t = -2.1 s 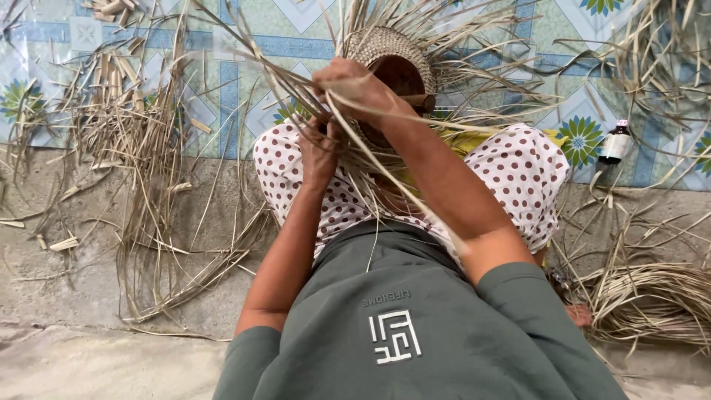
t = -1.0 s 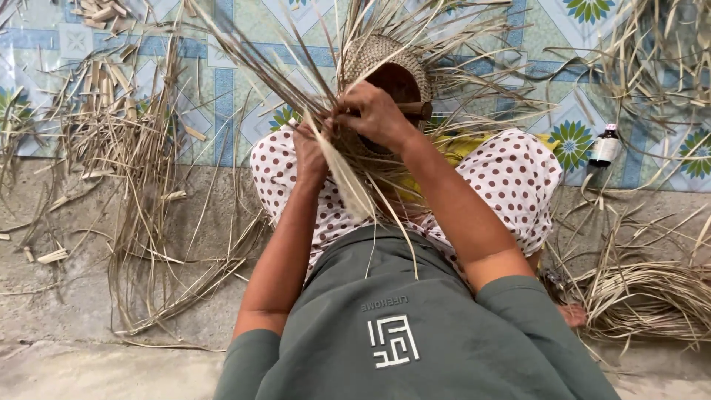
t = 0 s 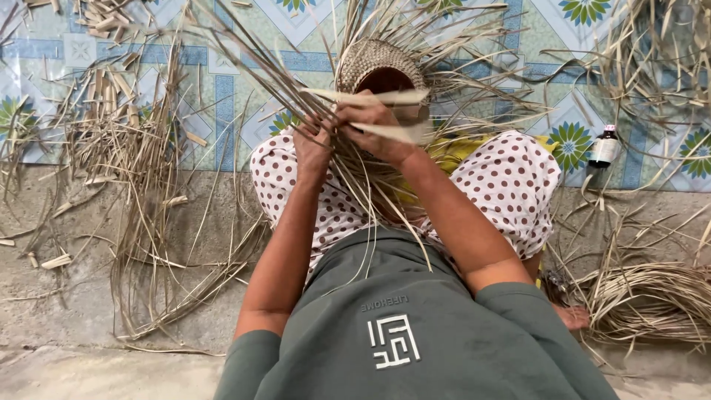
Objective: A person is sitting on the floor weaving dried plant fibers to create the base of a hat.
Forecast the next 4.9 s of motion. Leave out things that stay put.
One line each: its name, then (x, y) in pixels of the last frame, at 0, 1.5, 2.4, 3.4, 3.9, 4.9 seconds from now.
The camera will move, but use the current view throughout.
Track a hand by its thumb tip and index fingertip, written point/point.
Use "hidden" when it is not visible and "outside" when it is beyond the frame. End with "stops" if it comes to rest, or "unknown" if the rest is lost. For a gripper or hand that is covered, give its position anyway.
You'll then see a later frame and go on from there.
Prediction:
partly woven straw hat on a wooden mold: (379, 93) (383, 94) (386, 96) (398, 102) (378, 96) (387, 95)
left hand: (335, 115)/(336, 121) (343, 118)/(338, 121) (349, 108)/(345, 108) (358, 113)/(353, 120) (338, 110)/(337, 111) (348, 107)/(343, 114)
right hand: (336, 126)/(334, 127) (328, 88)/(340, 95) (351, 107)/(354, 101) (419, 157)/(413, 169) (573, 199)/(585, 194) (407, 158)/(403, 157)

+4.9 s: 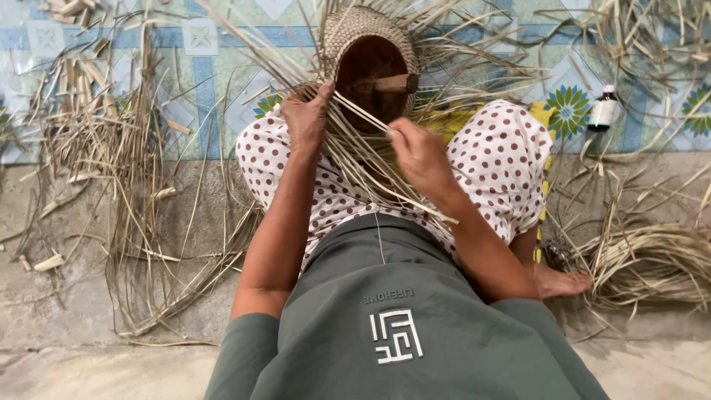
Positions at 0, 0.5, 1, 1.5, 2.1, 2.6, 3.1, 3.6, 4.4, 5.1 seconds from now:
partly woven straw hat on a wooden mold: (368, 69) (386, 66) (374, 73) (366, 68) (373, 68) (357, 66) (356, 67) (356, 70) (359, 68) (364, 73)
left hand: (329, 85)/(325, 93) (339, 80)/(328, 85) (334, 84)/(305, 93) (324, 102)/(320, 105) (347, 107)/(324, 102) (342, 113)/(317, 104) (321, 107)/(316, 105) (324, 106)/(319, 104) (330, 100)/(324, 93) (318, 127)/(311, 132)
right hand: (393, 134)/(388, 134) (545, 190)/(537, 187) (576, 212)/(570, 210) (318, 120)/(315, 106) (490, 115)/(504, 97) (377, 80)/(383, 79) (381, 79)/(385, 82) (352, 90)/(346, 89) (331, 93)/(324, 89) (276, 193)/(276, 196)

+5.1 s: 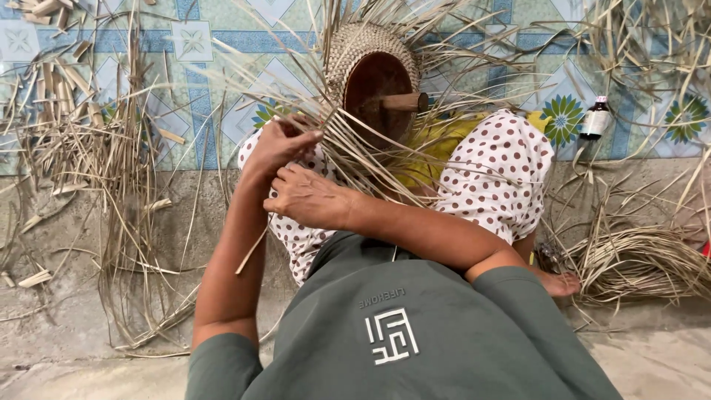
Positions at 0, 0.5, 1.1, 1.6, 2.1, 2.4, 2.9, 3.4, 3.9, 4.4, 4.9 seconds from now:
partly woven straw hat on a wooden mold: (371, 81) (369, 81) (362, 78) (360, 74) (360, 76) (357, 79) (355, 72) (356, 68) (356, 74) stops
left hand: (322, 134)/(315, 138) (313, 143)/(321, 141) (303, 140)/(314, 136) (307, 137)/(310, 136) (307, 136)/(308, 134) (302, 142)/(307, 142) (296, 136)/(304, 129) (304, 130)/(312, 127) (305, 131)/(309, 128) (299, 128)/(298, 123) (316, 134)/(310, 127)
right hand: (279, 202)/(279, 204) (308, 161)/(302, 164) (346, 124)/(335, 95) (337, 102)/(332, 101) (325, 133)/(312, 110) (314, 138)/(309, 134) (297, 127)/(299, 123) (299, 116)/(295, 115) (307, 124)/(306, 128) (294, 123)/(291, 119) (286, 109)/(282, 103)

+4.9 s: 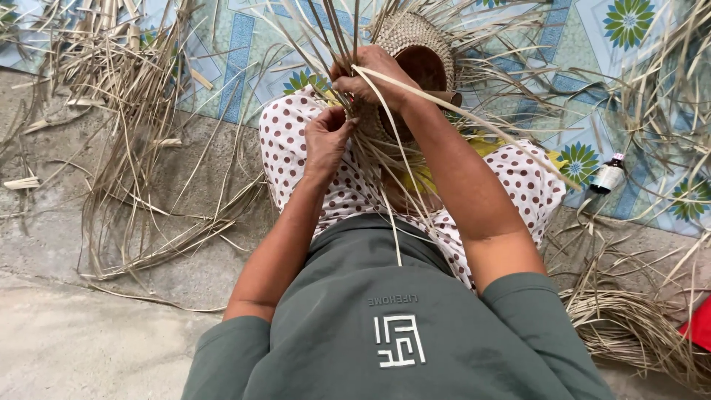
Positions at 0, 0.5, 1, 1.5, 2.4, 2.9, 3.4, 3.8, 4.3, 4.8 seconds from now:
left hand: (358, 121)/(353, 113) (351, 115)/(355, 117) (351, 107)/(356, 115) (350, 114)/(353, 106) (352, 107)/(358, 109) (353, 109)/(354, 112) (358, 108)/(358, 98) (359, 105)/(356, 111) (357, 100)/(360, 96) (362, 94)/(364, 99)
right hand: (336, 88)/(333, 82) (332, 79)/(329, 73) (357, 121)/(353, 115) (348, 103)/(349, 96) (373, 110)/(357, 103) (365, 112)/(362, 106) (358, 95)/(363, 90) (369, 100)/(375, 100) (361, 93)/(362, 88) (352, 69)/(351, 71)

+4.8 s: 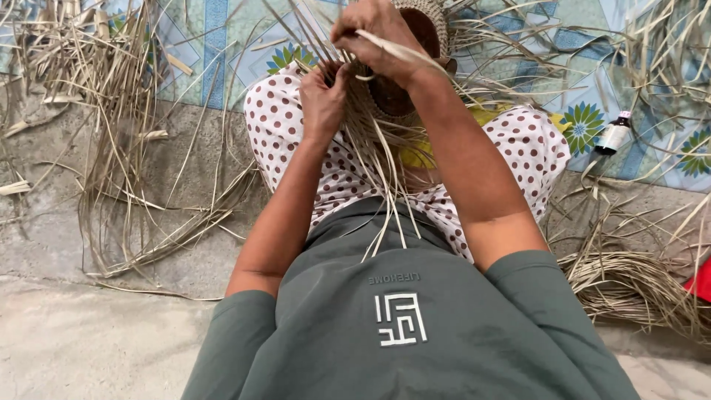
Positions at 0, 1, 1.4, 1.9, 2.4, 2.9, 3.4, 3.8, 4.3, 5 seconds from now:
left hand: (348, 68)/(350, 73) (348, 66)/(348, 65) (348, 62)/(350, 55) (353, 73)/(353, 77) (356, 63)/(354, 71) (349, 65)/(350, 70) (348, 57)/(346, 58) (353, 64)/(356, 66) (357, 55)/(341, 55) (361, 60)/(342, 55)
right hand: (333, 40)/(332, 42) (350, 49)/(349, 42) (349, 54)/(349, 46) (358, 69)/(354, 64) (359, 56)/(363, 57) (341, 45)/(350, 42) (361, 69)/(362, 62) (349, 35)/(344, 32) (365, 82)/(358, 91) (370, 88)/(379, 26)

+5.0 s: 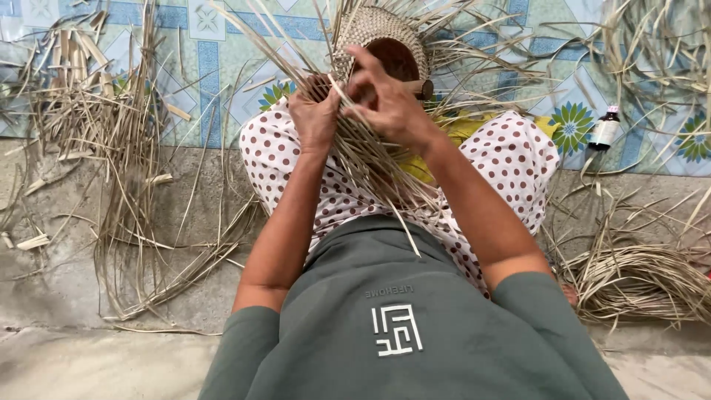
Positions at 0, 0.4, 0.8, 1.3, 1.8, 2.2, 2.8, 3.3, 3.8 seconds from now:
partly woven straw hat on a wooden mold: (380, 63) (376, 70) (380, 76) (385, 71) (397, 90) (396, 84) (399, 74) (391, 78) (386, 79)
left hand: (340, 84)/(323, 82) (346, 96)/(344, 86) (344, 98)/(344, 90) (341, 94)/(335, 91) (333, 118)/(333, 110) (325, 115)/(325, 118) (314, 119)/(317, 96) (319, 120)/(317, 123) (315, 118)/(313, 112)
right hand: (346, 109)/(346, 54) outside (347, 86)/(347, 79) (316, 120)/(317, 129) (275, 192)/(284, 188) (281, 167)/(272, 165) (387, 117)/(379, 117) (340, 167)/(327, 151) (309, 134)/(303, 134)

